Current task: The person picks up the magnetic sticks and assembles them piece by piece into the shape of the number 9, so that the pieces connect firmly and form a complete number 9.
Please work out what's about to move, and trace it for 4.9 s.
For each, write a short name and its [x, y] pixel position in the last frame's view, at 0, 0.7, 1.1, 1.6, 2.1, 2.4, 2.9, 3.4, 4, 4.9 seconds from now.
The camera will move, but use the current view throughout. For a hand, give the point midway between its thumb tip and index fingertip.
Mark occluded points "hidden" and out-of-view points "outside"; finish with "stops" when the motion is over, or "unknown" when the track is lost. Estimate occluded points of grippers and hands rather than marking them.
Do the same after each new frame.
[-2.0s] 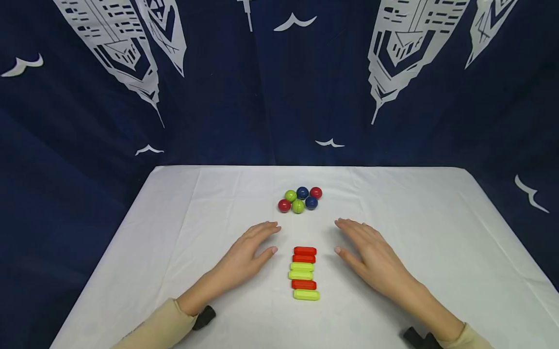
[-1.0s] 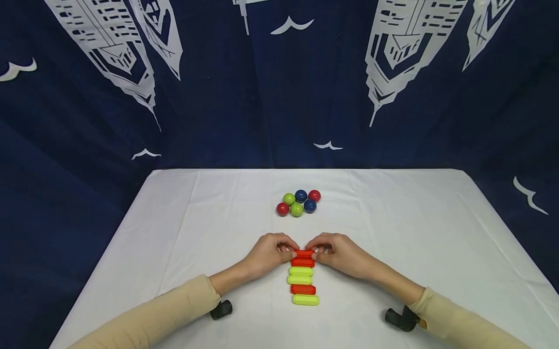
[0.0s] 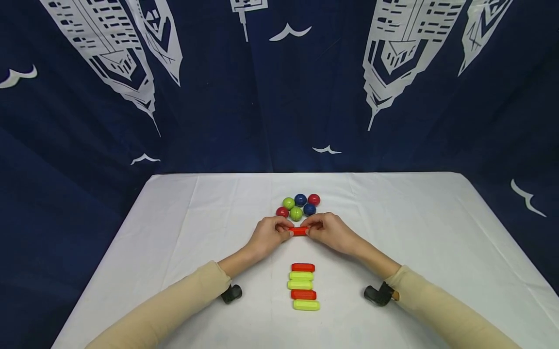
blue magnetic ball: [309, 209] [309, 209] [309, 209] [309, 211] [317, 223] [317, 228] stops
red magnetic ball: [282, 212] [282, 212] [282, 212] [282, 212] [282, 212] [282, 212] [282, 212] [282, 212] [282, 224] [283, 227]
left hand: [298, 232] [300, 232] [299, 232] [299, 232] [299, 232] [300, 231] [293, 227] [290, 213] [289, 225] [287, 231]
right hand: [311, 231] [319, 223] [317, 209] [314, 213] [321, 224] stops

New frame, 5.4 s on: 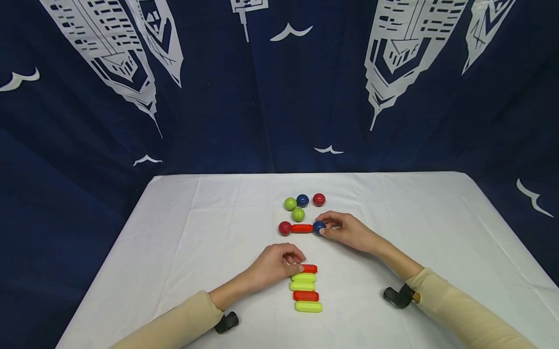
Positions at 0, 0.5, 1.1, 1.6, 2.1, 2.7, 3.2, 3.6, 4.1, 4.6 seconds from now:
red magnetic stick: [307, 269] [305, 268] [296, 255] [285, 245] stops
green magnetic ball: [290, 204] [290, 204] [290, 204] [290, 204] [290, 204] [290, 204] [290, 204] [290, 204] [288, 202] [274, 207]
left hand: [310, 265] [314, 267] [301, 256] [291, 241] [291, 237] [288, 236] [285, 207] [294, 200] [294, 201] [283, 205]

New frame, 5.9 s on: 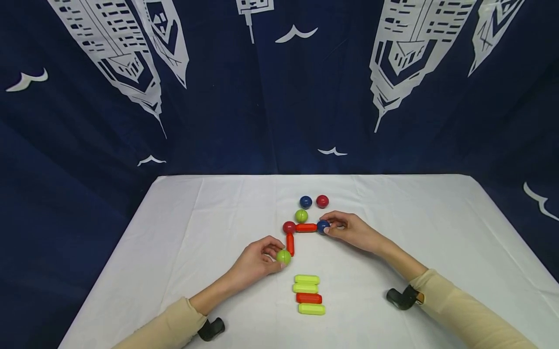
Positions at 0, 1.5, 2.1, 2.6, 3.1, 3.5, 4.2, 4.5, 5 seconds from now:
yellow-green magnetic stick: [307, 279] [307, 279] [307, 279] [307, 279] [307, 279] [304, 279] [307, 271] [308, 260] [308, 259]
right hand: [328, 226] [296, 240] [294, 242] [308, 251] [312, 277] [313, 274] [314, 271] [314, 261] [316, 258]

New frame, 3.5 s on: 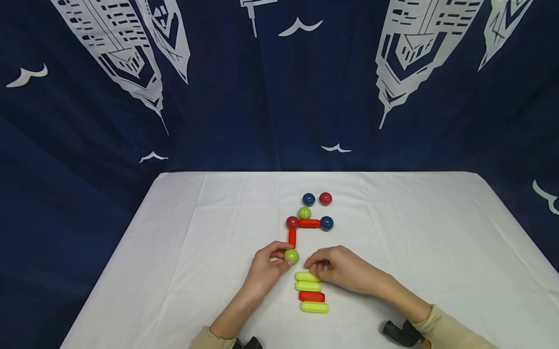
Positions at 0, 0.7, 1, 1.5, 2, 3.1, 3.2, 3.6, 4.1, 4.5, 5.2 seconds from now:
yellow-green magnetic stick: [307, 277] [310, 270] [311, 258] stops
yellow-green magnetic stick: [308, 286] [308, 286] [308, 286] [308, 286] [308, 286] [322, 261] [326, 253] [333, 240] [328, 238] stops
right hand: [316, 272] [317, 270] [317, 259] [319, 256] [316, 280] [327, 262] [330, 255] [339, 237] [335, 234] [338, 234] [343, 209]

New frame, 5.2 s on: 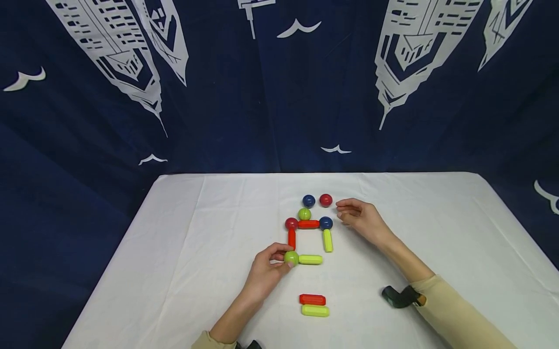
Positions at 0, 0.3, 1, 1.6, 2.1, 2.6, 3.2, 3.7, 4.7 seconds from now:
red magnetic ball: [326, 200] [326, 200] [324, 199] [335, 202] [341, 225] [335, 257] [330, 258] stops
right hand: [343, 211] [337, 200] [330, 200] [339, 203] [345, 228] [339, 260] [333, 263] [333, 245] [330, 257]

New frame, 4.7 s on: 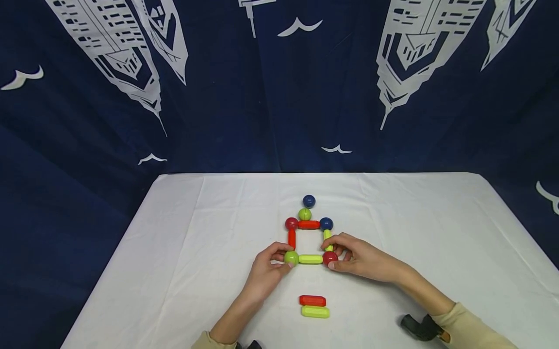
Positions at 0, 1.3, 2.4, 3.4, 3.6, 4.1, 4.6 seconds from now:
red magnetic stick: [312, 301] [312, 301] [320, 294] [333, 280] stops
right hand: [331, 258] [332, 276] [322, 297] [338, 277] [340, 276] [351, 259] [346, 220]

